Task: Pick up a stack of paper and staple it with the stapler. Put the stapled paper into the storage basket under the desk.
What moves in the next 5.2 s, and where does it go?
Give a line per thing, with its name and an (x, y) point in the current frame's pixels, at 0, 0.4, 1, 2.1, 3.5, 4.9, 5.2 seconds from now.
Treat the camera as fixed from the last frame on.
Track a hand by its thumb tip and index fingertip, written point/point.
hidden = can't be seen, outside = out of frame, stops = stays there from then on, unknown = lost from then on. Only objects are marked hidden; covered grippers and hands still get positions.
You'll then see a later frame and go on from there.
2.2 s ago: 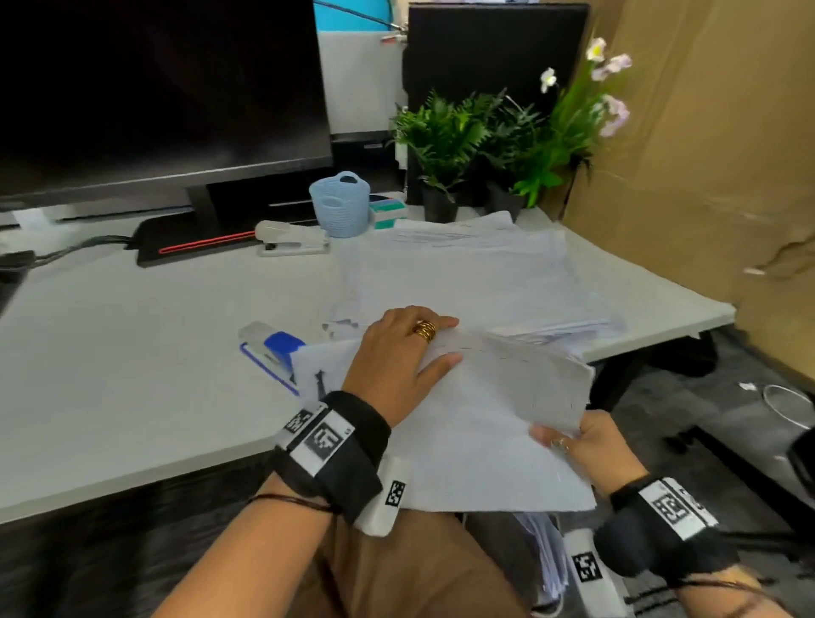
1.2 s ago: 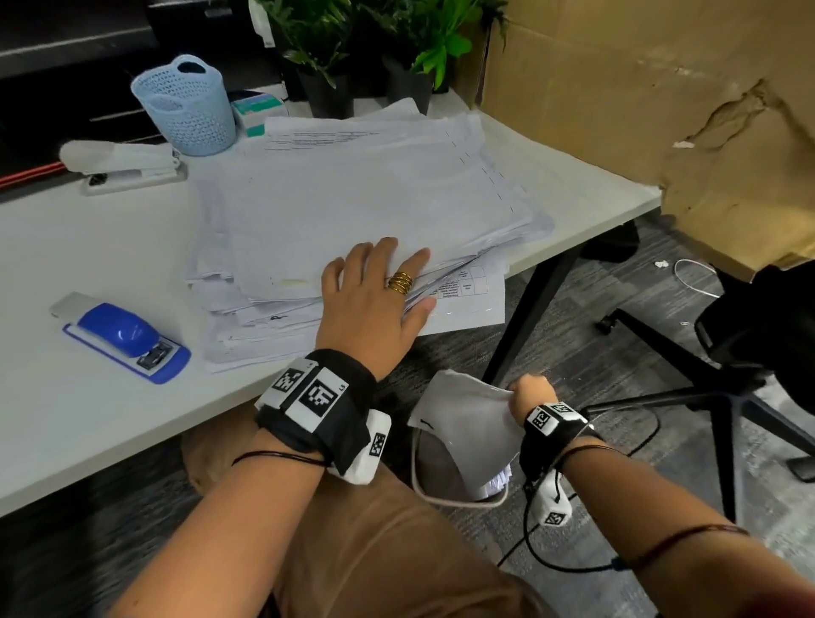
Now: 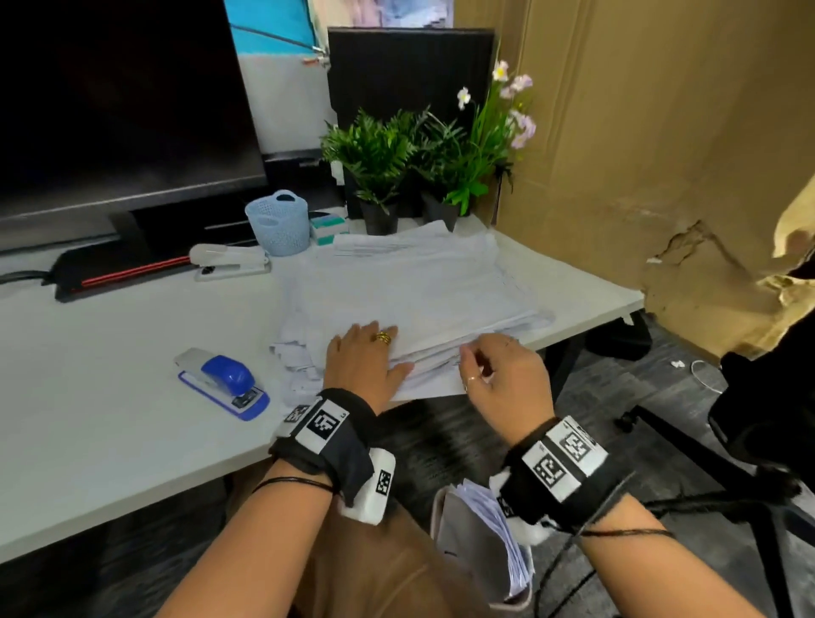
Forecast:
blue and white stapler: (224, 382) (224, 382) (224, 382) hidden (224, 324) (212, 344) (217, 346)
white paper set, blank side up: (407, 296) (381, 304) (393, 281) (147, 347) (129, 487) (136, 504) (122, 504)
left hand: (408, 355)/(394, 316) (359, 335)/(375, 315) (303, 340)/(313, 326) outside outside/(1, 387) (161, 432)/(36, 481) (105, 432)/outside
right hand: (466, 347)/(469, 366) (414, 340)/(418, 325) (421, 255)/(496, 252) (129, 326)/(90, 269) (166, 295)/(196, 283) (153, 308)/(170, 316) (197, 293)/(200, 283)

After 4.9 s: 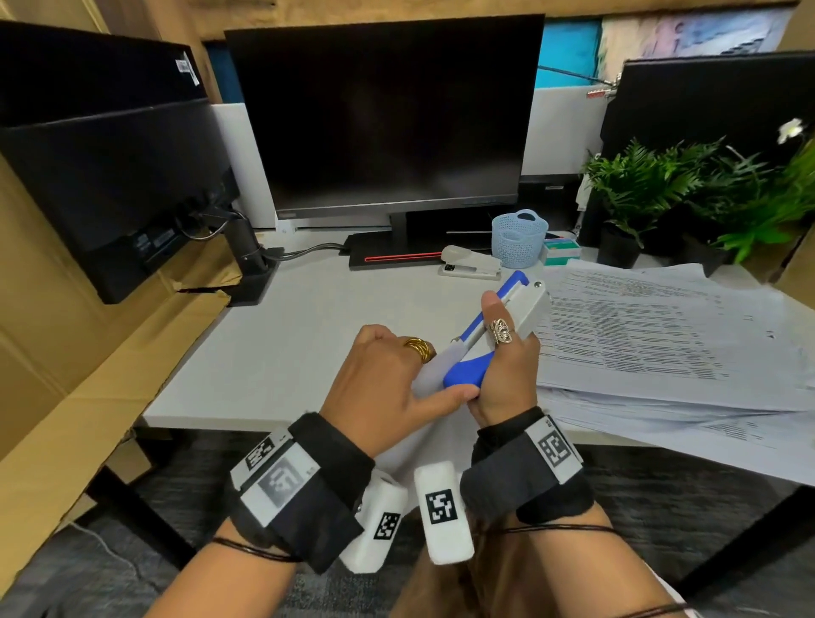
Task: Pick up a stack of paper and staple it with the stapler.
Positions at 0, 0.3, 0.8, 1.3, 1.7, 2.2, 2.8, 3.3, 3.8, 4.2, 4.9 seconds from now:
blue and white stapler: (497, 331) (498, 334) (503, 336) (463, 319) (455, 365) hidden hidden (471, 372) stops
white paper set, blank side up: (427, 433) (419, 429) (426, 443) (404, 440) (396, 448) (401, 418) (442, 398) (658, 446) (730, 571) (675, 598) outside
left hand: (485, 387)/(416, 390) (450, 373)/(398, 384) (484, 405)/(411, 396) (411, 364)/(365, 380) (397, 352)/(386, 339) (385, 325)/(383, 317) (409, 341)/(418, 339) (576, 393)/(591, 372) (716, 417)/(692, 397) (711, 415)/(694, 390) (710, 416)/(693, 388)
right hand: (478, 292)/(481, 301) (512, 288)/(507, 281) (497, 301)/(497, 304) (469, 252)/(464, 268) (442, 343)/(463, 342) (398, 360)/(395, 342) (476, 340)/(461, 346) (666, 401)/(670, 364) (793, 533)/(755, 524) (743, 573)/(724, 565) (757, 575)/(748, 572)

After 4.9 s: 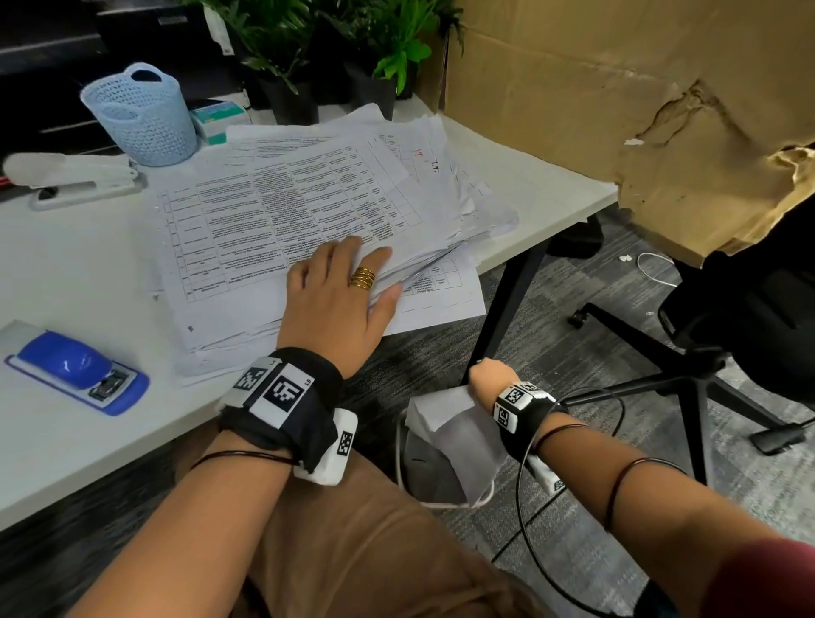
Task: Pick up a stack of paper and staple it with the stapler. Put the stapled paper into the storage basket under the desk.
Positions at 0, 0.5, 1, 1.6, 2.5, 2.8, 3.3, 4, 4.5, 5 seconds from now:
blue and white stapler: (74, 367) (74, 367) (74, 367) (74, 367) (74, 367) (74, 367) (74, 367) outside outside outside
white paper set, blank side up: (456, 440) (437, 439) (447, 464) stops
printed paper set with table text: (290, 223) (290, 223) (290, 223) (262, 248) (161, 106) outside outside outside outside outside
left hand: (392, 285)/(381, 256) (391, 286)/(380, 255) (394, 288)/(382, 254) (340, 307)/(323, 271) (76, 140)/outside unknown
right hand: (482, 376)/(479, 374) (459, 393)/(451, 385) (421, 384)/(429, 366) (412, 276)/(424, 306) (333, 75)/(308, 12) outside outside/(62, 269) outside outside outside

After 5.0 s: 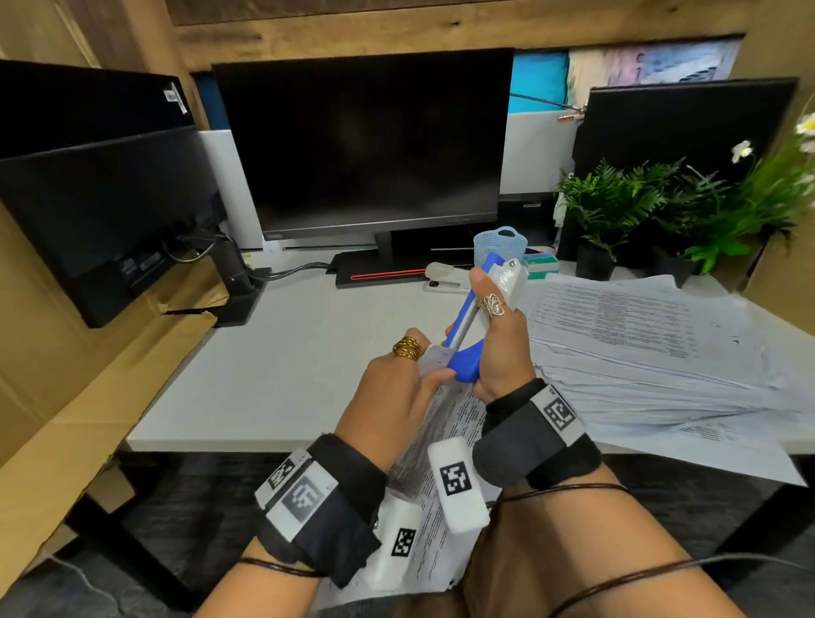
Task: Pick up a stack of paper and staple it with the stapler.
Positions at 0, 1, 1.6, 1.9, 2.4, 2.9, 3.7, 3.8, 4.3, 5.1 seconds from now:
blue and white stapler: (481, 319) (467, 313) (454, 357) (459, 356) hidden hidden hidden (470, 371) stops
printed paper set with table text: (427, 478) (410, 476) (385, 494) (352, 459) (374, 431) (379, 426) (573, 472) (619, 488) (729, 616) outside
left hand: (457, 361)/(456, 351) (404, 353)/(400, 364) (364, 367)/(374, 361) (320, 336)/(330, 325) (334, 348)/(332, 344) (339, 365)/(342, 351) (552, 368)/(559, 353) (601, 390)/(597, 365) (698, 422)/(691, 387) (722, 417)/(703, 384)
right hand: (468, 268)/(461, 279) (446, 273)/(454, 275) (457, 352)/(472, 344) (447, 353)/(476, 346) (404, 356)/(390, 332) (444, 343)/(417, 350) (664, 427)/(596, 406) (727, 456)/(658, 422) outside/(808, 584) outside/(670, 586)

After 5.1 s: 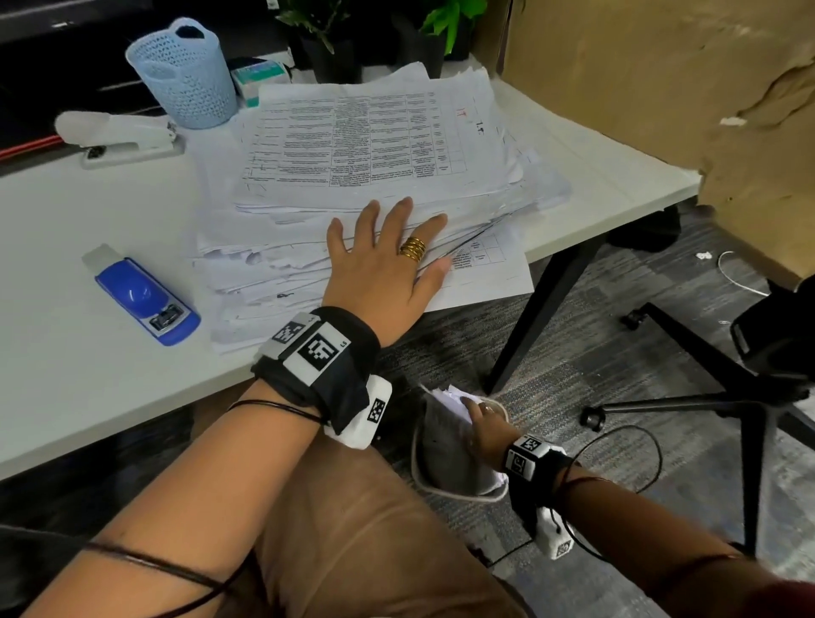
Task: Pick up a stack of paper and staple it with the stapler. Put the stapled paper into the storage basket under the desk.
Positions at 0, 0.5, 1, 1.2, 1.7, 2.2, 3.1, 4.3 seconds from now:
printed paper stack marked I.T.: (369, 140) (369, 140) (369, 140) (369, 140) (369, 140) (354, 172) (353, 148) (356, 100)
left hand: (445, 257)/(440, 214) (443, 258)/(438, 215) (442, 260)/(437, 217) (445, 249)/(416, 191) (399, 249)/(374, 208) (379, 236)/(372, 225) (331, 246)/(312, 186) (250, 166)/(269, 116)
right hand: (461, 432)/(466, 394) (467, 452)/(466, 423) (454, 424)/(464, 419) (470, 363)/(473, 365) (431, 232)/(447, 209) (450, 192)/(499, 180) (468, 127)/(449, 111) (402, 14)/(393, 29)

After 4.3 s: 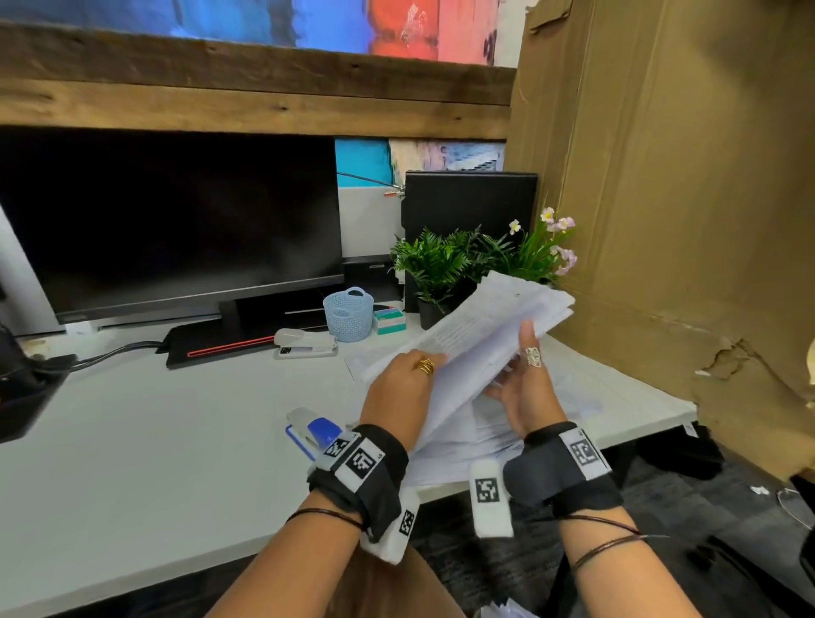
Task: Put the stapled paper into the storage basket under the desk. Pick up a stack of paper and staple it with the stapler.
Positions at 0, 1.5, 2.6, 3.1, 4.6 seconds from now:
blue and white stapler: (315, 435) hidden (334, 453) (312, 367) (341, 366)
printed paper stack marked I.T.: (471, 344) (272, 429) (215, 516) (200, 545) (248, 516)
left hand: (429, 374)/(442, 353) (177, 422)/(147, 394) (85, 429)/(59, 403) (105, 427)/(97, 443) (184, 408)/(165, 390)
right hand: (515, 324)/(501, 321) (335, 404)/(350, 366) (306, 422)/(327, 420) (302, 356)/(324, 344) (318, 345)/(330, 346)

